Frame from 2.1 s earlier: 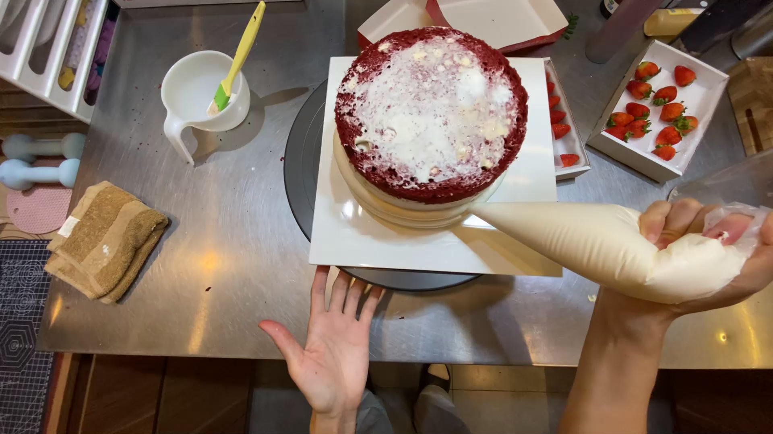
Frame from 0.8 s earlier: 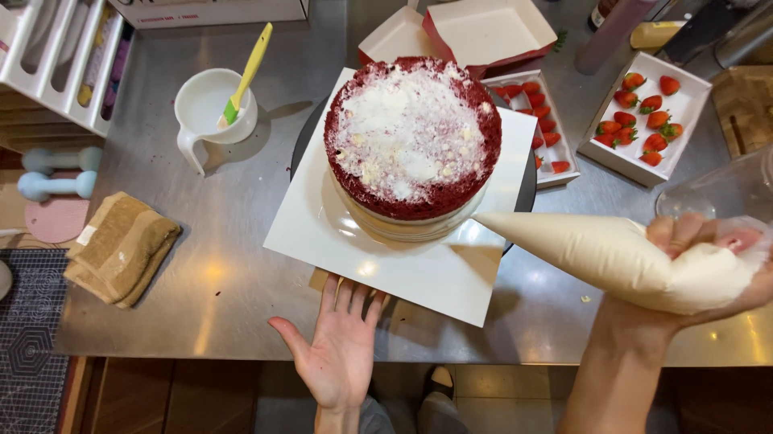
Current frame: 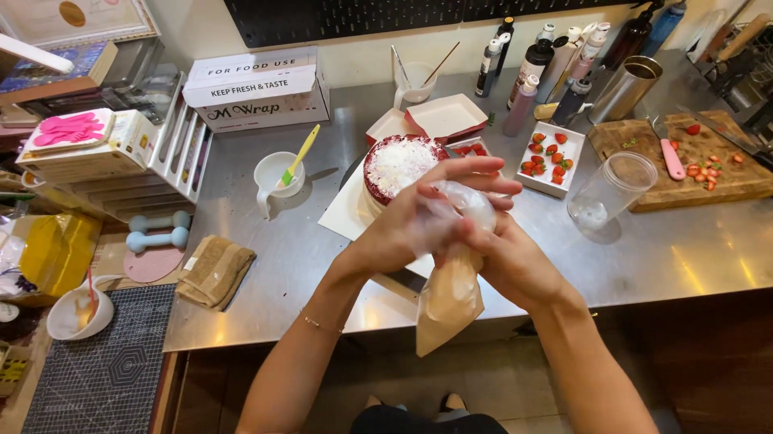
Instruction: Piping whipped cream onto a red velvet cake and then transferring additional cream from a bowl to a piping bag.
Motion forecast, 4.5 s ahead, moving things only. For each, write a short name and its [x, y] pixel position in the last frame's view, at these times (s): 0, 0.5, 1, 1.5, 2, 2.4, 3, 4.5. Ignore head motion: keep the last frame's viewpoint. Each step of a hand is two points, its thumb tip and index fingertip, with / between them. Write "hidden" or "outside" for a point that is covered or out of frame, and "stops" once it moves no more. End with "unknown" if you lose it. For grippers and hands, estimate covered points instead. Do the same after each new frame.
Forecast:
piping bag of whipped cream: [452, 277] [433, 315] [480, 279] [505, 250] [486, 248] [475, 234] [485, 237] [502, 240]
round dark gray cake turntable: [399, 217] [399, 217] [399, 217] [399, 217] [399, 217] [415, 187] [416, 186] [412, 193]
left hand: [467, 225]/[499, 163] [421, 103]/[425, 135] [445, 164]/[469, 197] [459, 321]/[468, 301] [439, 286]/[426, 252] [441, 290]/[426, 256] [419, 287]/[414, 258] [343, 270]/[367, 254]
right hand: [472, 226]/[438, 211] [417, 250]/[429, 310] [493, 247]/[490, 181] [560, 252]/[535, 250] [531, 255]/[516, 247] [473, 233]/[506, 232] [487, 233]/[524, 230] [555, 238]/[530, 244]

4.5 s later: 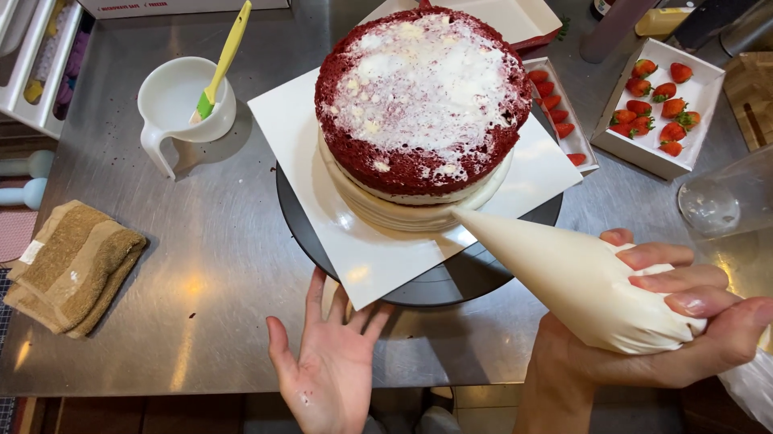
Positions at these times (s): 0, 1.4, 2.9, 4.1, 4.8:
piping bag of whipped cream: [592, 287] [607, 281] [613, 282] [606, 273] [598, 266]
red velvet cake on a square white board: [422, 119] [432, 122] [421, 135] [407, 135] [405, 129]
left hand: [267, 321]/[326, 266] [253, 320]/[317, 261] [255, 328]/[329, 274] [242, 339]/[305, 264] [247, 335]/[314, 274]
right hand: [747, 325]/[660, 312] [772, 320]/[681, 312] outside/[702, 305] [756, 274]/[697, 280] [741, 265]/[678, 277]

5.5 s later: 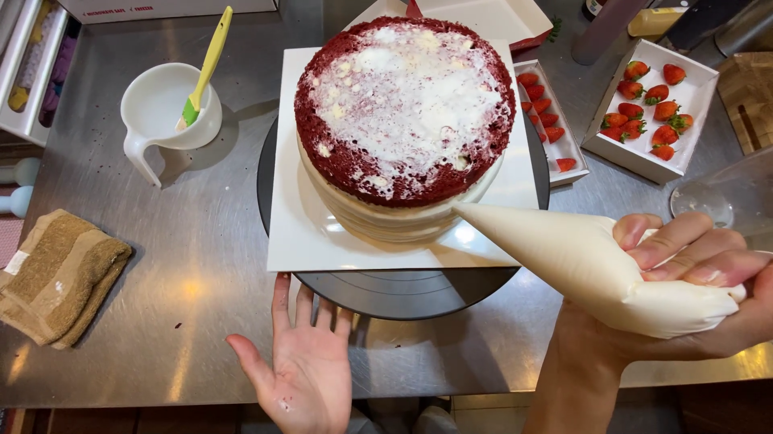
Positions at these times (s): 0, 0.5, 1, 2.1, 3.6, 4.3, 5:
piping bag of whipped cream: [594, 268] [599, 269] [608, 273] [612, 268] [600, 264] [603, 255] [605, 251]
red velvet cake on a square white board: [403, 128] [410, 130] [411, 132] [405, 140] [392, 142] [395, 131] [409, 130]
left hand: [226, 339]/[289, 267] [245, 328]/[313, 270] [241, 327]/[312, 269] [228, 335]/[291, 271] [232, 341]/[311, 276] [213, 344]/[298, 273] [202, 353]/[284, 271]
right hand: [735, 264]/[678, 280] [758, 278]/[685, 285] [769, 281]/[692, 293] outside/[701, 287] [768, 265]/[692, 276] [771, 250]/[695, 269] outside/[700, 265]

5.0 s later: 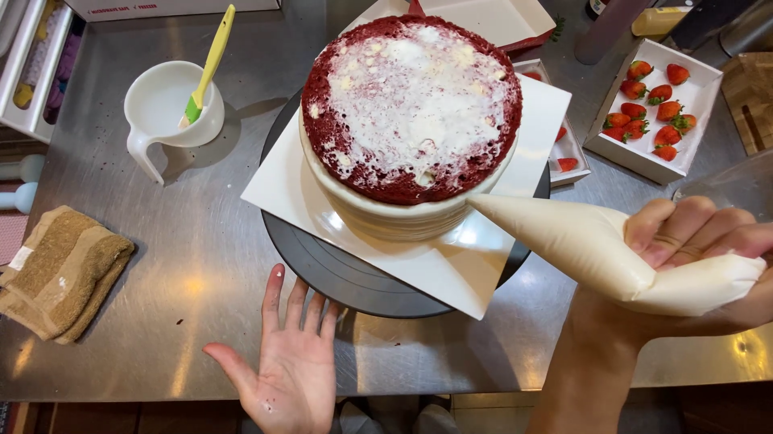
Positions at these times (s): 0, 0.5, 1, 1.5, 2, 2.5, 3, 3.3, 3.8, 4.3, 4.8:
piping bag of whipped cream: [604, 251] [616, 253] [623, 257] [700, 324] outside outside [745, 421] [671, 211] [606, 204] stops
red velvet cake on a square white board: [409, 128] [414, 131] [410, 135] [418, 145] [415, 165] [415, 165] [415, 165] [415, 165] [421, 146] [420, 148] [414, 150]
round dark gray cake turntable: [403, 195] [401, 195] [399, 194] [406, 195] [400, 220] [400, 220] [400, 220] [400, 220] [406, 197] stops
left hand: [200, 349]/[283, 268] [210, 342]/[293, 266] [217, 343]/[302, 270] [234, 346]/[210, 280] unknown
right hand: outside/[699, 266] outside/[702, 276] outside/[710, 287] [721, 366]/[667, 329] unknown

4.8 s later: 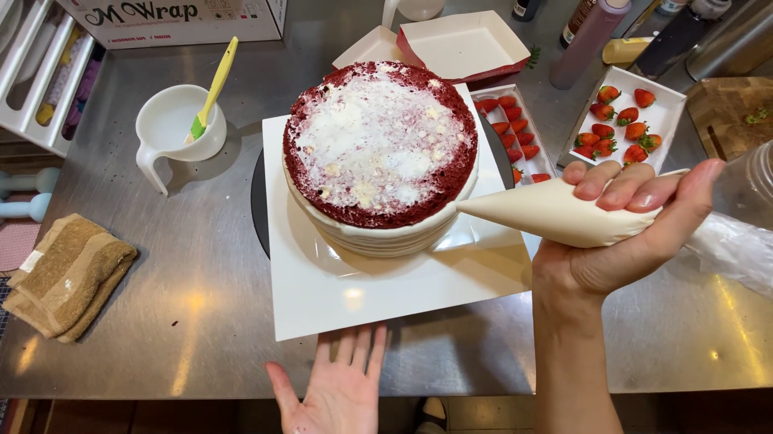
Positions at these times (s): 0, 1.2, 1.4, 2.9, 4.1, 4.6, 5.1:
piping bag of whipped cream: [580, 213] [585, 196] [584, 195] [591, 180] [594, 176] [589, 164] [601, 140]
left hand: [261, 361]/[335, 314] [241, 362]/[319, 301] [247, 360]/[332, 300] [237, 360]/[326, 296] [220, 370]/[298, 296] [213, 378]/[284, 308] [218, 371]/[298, 303]
right hand: [717, 180]/[640, 219] [727, 155]/[641, 204] [721, 154]/[637, 206] [745, 126]/[653, 187] [754, 111]/[667, 179] [743, 91]/[660, 168] [762, 65]/[662, 139]

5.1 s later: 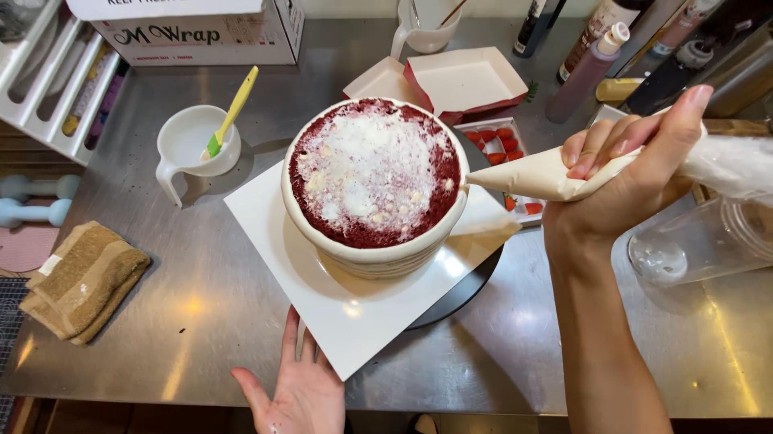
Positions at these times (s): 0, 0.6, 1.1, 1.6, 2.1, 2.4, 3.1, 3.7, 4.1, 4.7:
piping bag of whipped cream: [580, 171] [588, 209] [504, 219] [528, 187] [544, 153] [549, 123] [527, 37] [425, 10] [370, 17] [295, 58]
left hand: [228, 370]/[302, 309] [209, 340]/[304, 305] [189, 314]/[285, 292] [187, 308]/[271, 274] [192, 300]/[273, 264] [196, 292]/[277, 260] [184, 283]/[264, 248] [181, 279]/[260, 244] [176, 282]/[257, 244] [172, 285]/[253, 247]
right hand: [707, 118]/[631, 173] [675, 151]/[598, 183] [595, 170]/[534, 212] [613, 130]/[555, 177] [606, 92]/[562, 141] [614, 46]/[571, 112] outside/[532, 28] outside/[415, 4] outside [268, 46]/[273, 24]

